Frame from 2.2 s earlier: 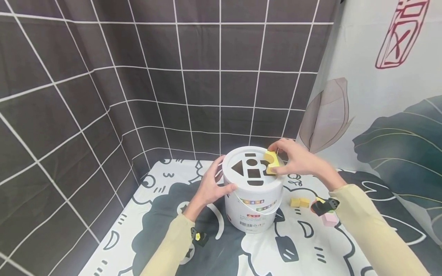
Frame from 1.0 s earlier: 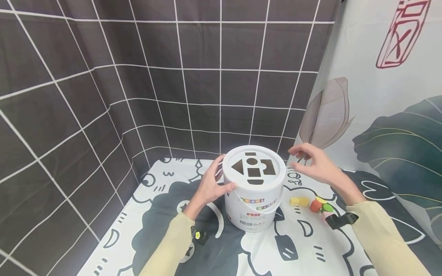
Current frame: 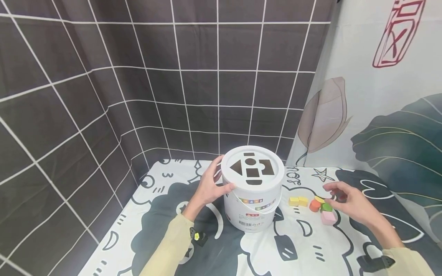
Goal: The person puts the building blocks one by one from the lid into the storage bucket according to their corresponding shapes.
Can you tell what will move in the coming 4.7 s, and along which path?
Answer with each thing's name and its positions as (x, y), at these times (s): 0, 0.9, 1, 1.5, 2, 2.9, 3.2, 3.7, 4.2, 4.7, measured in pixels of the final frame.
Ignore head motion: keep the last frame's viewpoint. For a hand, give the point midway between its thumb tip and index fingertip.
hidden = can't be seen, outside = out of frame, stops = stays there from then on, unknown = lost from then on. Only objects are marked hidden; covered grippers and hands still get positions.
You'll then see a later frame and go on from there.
pink cube block: (328, 218) (328, 218) (328, 218) (328, 218) (328, 218) (325, 210) (319, 201) (310, 189) (298, 173) (274, 167)
right hand: (329, 196) (338, 216) (338, 217) (336, 219) (335, 219) (332, 210) (326, 202) (318, 188) (306, 174) (281, 167)

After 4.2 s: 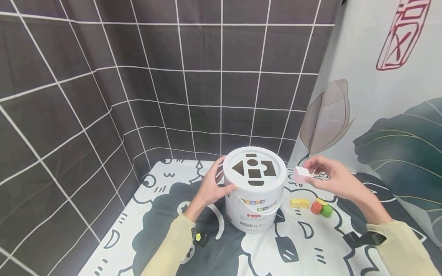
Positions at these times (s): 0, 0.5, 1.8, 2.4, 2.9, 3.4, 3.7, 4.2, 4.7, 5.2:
pink cube block: (301, 174) (277, 168) (255, 171) hidden hidden hidden hidden hidden hidden hidden
right hand: (308, 175) (283, 168) (262, 171) (279, 162) (301, 174) (314, 188) (326, 197) (332, 206) (336, 208) (336, 210)

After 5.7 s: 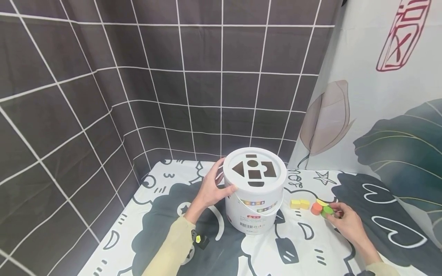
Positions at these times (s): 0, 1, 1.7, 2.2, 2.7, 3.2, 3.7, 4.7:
green cylinder block: (327, 212) (326, 203) (318, 189) (305, 177) (291, 163) (264, 160) (255, 159) hidden
right hand: (334, 213) (333, 202) (324, 188) (311, 175) (297, 162) (269, 157) (260, 158) (285, 155)

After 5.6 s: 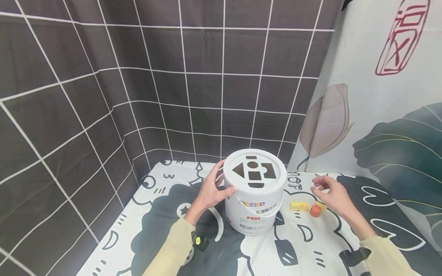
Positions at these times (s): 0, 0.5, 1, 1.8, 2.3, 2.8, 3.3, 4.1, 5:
orange cylinder block: (315, 210) (315, 210) (315, 210) (315, 210) (315, 210) (315, 210) (316, 211) (316, 206) (304, 182)
right hand: (317, 186) (327, 200) (327, 208) (326, 213) (324, 212) (322, 212) (324, 213) (323, 208) (313, 183)

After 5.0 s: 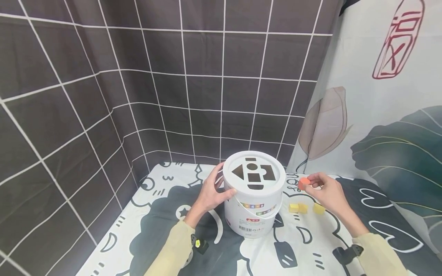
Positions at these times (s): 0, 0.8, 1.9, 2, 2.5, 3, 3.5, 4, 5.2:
orange cylinder block: (303, 183) (289, 160) (256, 161) (255, 162) (254, 162) (252, 168) hidden hidden hidden
right hand: (312, 185) (298, 161) (262, 161) (261, 161) (259, 162) (261, 163) (305, 167) (334, 197) (327, 209)

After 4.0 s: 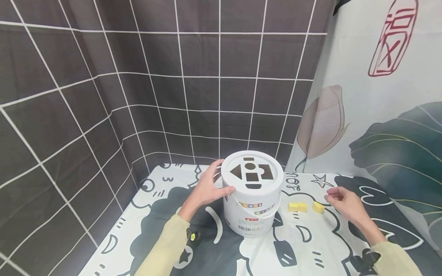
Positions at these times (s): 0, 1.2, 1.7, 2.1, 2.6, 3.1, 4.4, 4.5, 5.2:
yellow half-round block: (318, 207) (319, 207) (319, 207) (319, 204) (312, 191) (305, 179) (260, 176) (257, 178) hidden
right hand: (332, 196) (326, 207) (325, 208) (326, 204) (318, 192) (312, 180) (266, 177) (263, 179) (260, 180)

